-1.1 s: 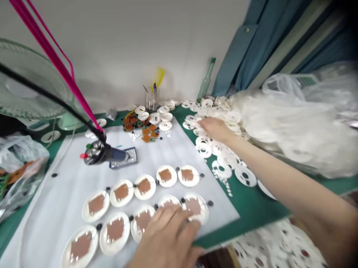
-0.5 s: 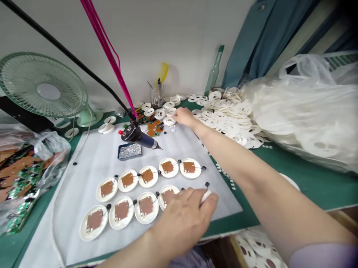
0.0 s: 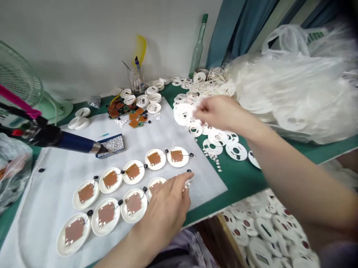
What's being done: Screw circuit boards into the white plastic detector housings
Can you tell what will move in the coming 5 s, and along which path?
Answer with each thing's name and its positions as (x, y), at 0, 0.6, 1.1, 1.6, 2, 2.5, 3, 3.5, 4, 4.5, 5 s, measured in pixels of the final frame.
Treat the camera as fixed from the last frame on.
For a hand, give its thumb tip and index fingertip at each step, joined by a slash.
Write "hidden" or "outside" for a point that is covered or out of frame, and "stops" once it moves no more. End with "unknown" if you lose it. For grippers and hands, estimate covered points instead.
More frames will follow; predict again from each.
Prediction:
white slotted cover disc: (185, 114) (201, 155) (223, 170) (224, 174) (220, 179) (213, 183) (193, 188) (195, 189) (192, 185) (195, 182) (195, 182)
white slotted cover disc: (257, 159) (257, 159) (257, 159) (257, 159) (257, 159) (257, 159) (257, 159) (257, 159) (257, 159) (256, 148) (214, 169)
white housing with circuit board: (182, 185) (188, 185) (193, 186) (191, 188) (190, 189) (191, 190) (193, 191) (195, 192) (193, 188) (195, 186) (195, 186)
white housing with circuit board: (157, 189) (157, 189) (157, 189) (157, 189) (157, 189) (157, 189) (157, 189) (157, 189) (157, 189) (160, 192) (164, 194)
left hand: (184, 191)/(193, 176) (194, 199)/(202, 189) (197, 195)/(204, 188) (203, 191)/(207, 195) (197, 203)/(201, 201) (191, 213)/(201, 196) (194, 201)/(190, 174) (192, 197)/(190, 175) (188, 199)/(198, 189) (166, 198)/(174, 176) (164, 198)/(171, 184)
right hand: (192, 116)/(196, 122) (203, 161)/(194, 147) (216, 176)/(225, 178) (228, 181)/(228, 178) (225, 185)/(223, 182) (219, 186)/(210, 176) (194, 183)/(188, 174) (196, 181)/(188, 175) (213, 189)/(199, 180) (249, 153)/(250, 152) (212, 171)/(217, 169)

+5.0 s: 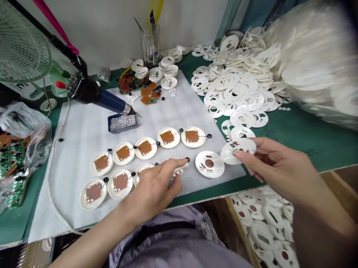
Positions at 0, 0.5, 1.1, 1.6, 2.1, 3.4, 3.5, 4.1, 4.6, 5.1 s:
white slotted cover disc: (238, 151) (234, 149) (223, 152) (212, 154) (209, 156) (191, 165) (189, 166) (161, 170) (147, 182) (148, 183)
white housing with circuit board: (145, 176) (145, 176) (148, 175) (151, 175) (145, 175) (152, 180) (153, 180) (154, 180) (153, 182) (154, 185)
left hand: (177, 175)/(185, 162) (183, 179)/(193, 173) (149, 184)/(159, 167) (146, 184)/(155, 167) (146, 188)/(156, 179) (147, 198)/(160, 187) (145, 199)/(159, 187) (145, 198)/(158, 189) (151, 194)/(144, 169) (148, 198)/(152, 188)
right hand: (236, 153)/(238, 153) (229, 152)/(233, 145) (217, 156)/(225, 146) (208, 158)/(217, 148) (203, 160)/(210, 153) (188, 167)/(193, 155) (186, 168)/(190, 156) (165, 173)/(168, 162) (149, 177)/(153, 168) (166, 179)/(157, 176)

